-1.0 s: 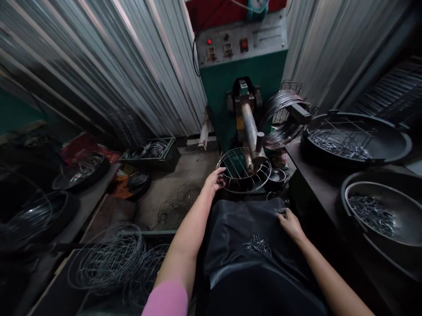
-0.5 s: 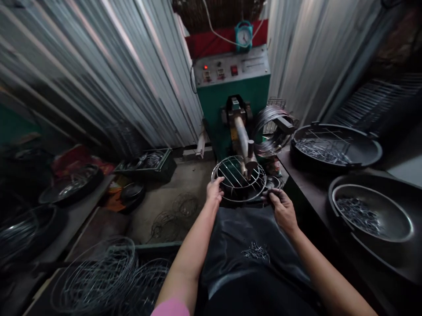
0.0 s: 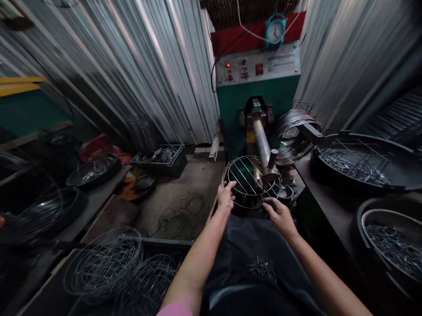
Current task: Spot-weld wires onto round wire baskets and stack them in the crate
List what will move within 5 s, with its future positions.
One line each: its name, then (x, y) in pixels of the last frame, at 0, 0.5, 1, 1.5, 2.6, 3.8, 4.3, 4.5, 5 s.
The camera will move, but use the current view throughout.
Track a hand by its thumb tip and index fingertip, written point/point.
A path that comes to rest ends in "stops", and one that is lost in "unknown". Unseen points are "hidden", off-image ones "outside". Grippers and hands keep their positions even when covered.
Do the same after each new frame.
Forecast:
right hand: (262, 202)/(261, 202) (264, 202)/(263, 202) (266, 199)/(264, 199) (266, 197)/(265, 197) (263, 203)/(259, 202) (265, 194)/(261, 194) (288, 262)/(284, 257) (278, 271)/(271, 261) (275, 270)/(269, 267)

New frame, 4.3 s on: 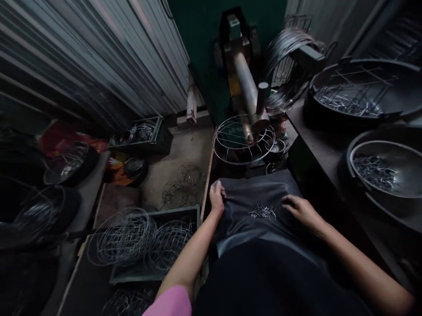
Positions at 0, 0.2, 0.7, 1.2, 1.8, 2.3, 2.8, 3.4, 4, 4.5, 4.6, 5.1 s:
left hand: (219, 178)/(221, 179) (229, 191)/(227, 188) (232, 192)/(230, 188) (233, 193)/(231, 188) (262, 212)/(263, 212) (273, 215)/(270, 212) (266, 209)/(266, 212) (268, 219)/(273, 217) (264, 217)/(267, 218) (264, 203)/(274, 202) (268, 210)/(277, 208) (231, 191)/(239, 187)
right hand: (284, 203)/(280, 200) (276, 211)/(269, 206) (273, 212)/(268, 210) unknown

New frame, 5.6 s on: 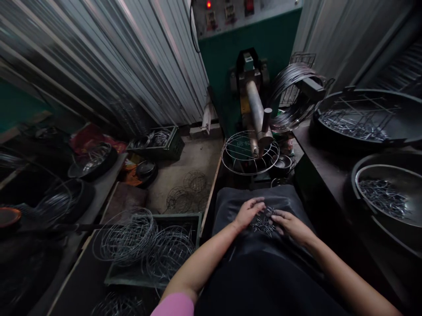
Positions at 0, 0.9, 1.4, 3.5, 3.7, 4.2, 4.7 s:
left hand: (263, 203)/(264, 198) (267, 214)/(266, 213) (272, 216)/(271, 209) (233, 152)/(226, 156) (237, 153)/(229, 158) stops
right hand: (271, 215)/(268, 218) (268, 220)/(263, 219) (276, 219)/(274, 219) (281, 180)/(278, 178) (263, 169)/(262, 169) (262, 166)/(260, 167) (263, 162)/(261, 164)

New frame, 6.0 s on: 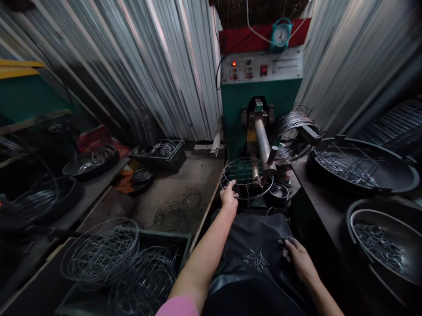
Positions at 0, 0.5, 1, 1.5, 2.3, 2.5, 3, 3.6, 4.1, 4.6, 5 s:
round wire basket: (247, 178) (249, 178) (250, 177) (248, 179) (262, 196) (255, 189) (246, 184) (247, 183) (249, 178) stops
left hand: (235, 180)/(229, 186) (234, 180)/(230, 188) (236, 181)/(230, 188) (235, 183)/(227, 186) (239, 205)/(234, 197) (239, 200)/(231, 197) (237, 202)/(225, 201) (239, 193)/(228, 196) (240, 186)/(230, 188) (240, 183)/(231, 187) (241, 183)/(231, 187)
right hand: (283, 239)/(283, 238) (280, 239)/(279, 242) (280, 209)/(276, 207) (287, 214)/(286, 213) (289, 231)/(289, 229) (288, 230)/(289, 229) (286, 219)/(285, 218) (269, 207)/(266, 206) (262, 196)/(259, 197) (262, 194)/(261, 193) (264, 192)/(262, 192)

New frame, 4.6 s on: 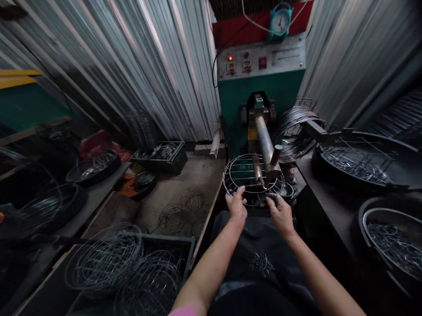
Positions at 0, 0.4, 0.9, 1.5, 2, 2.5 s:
right hand: (267, 197)/(265, 196) (268, 195)/(266, 194) (268, 194)/(266, 193) (280, 237)/(280, 229) (270, 198)/(272, 195) (268, 199)/(273, 195)

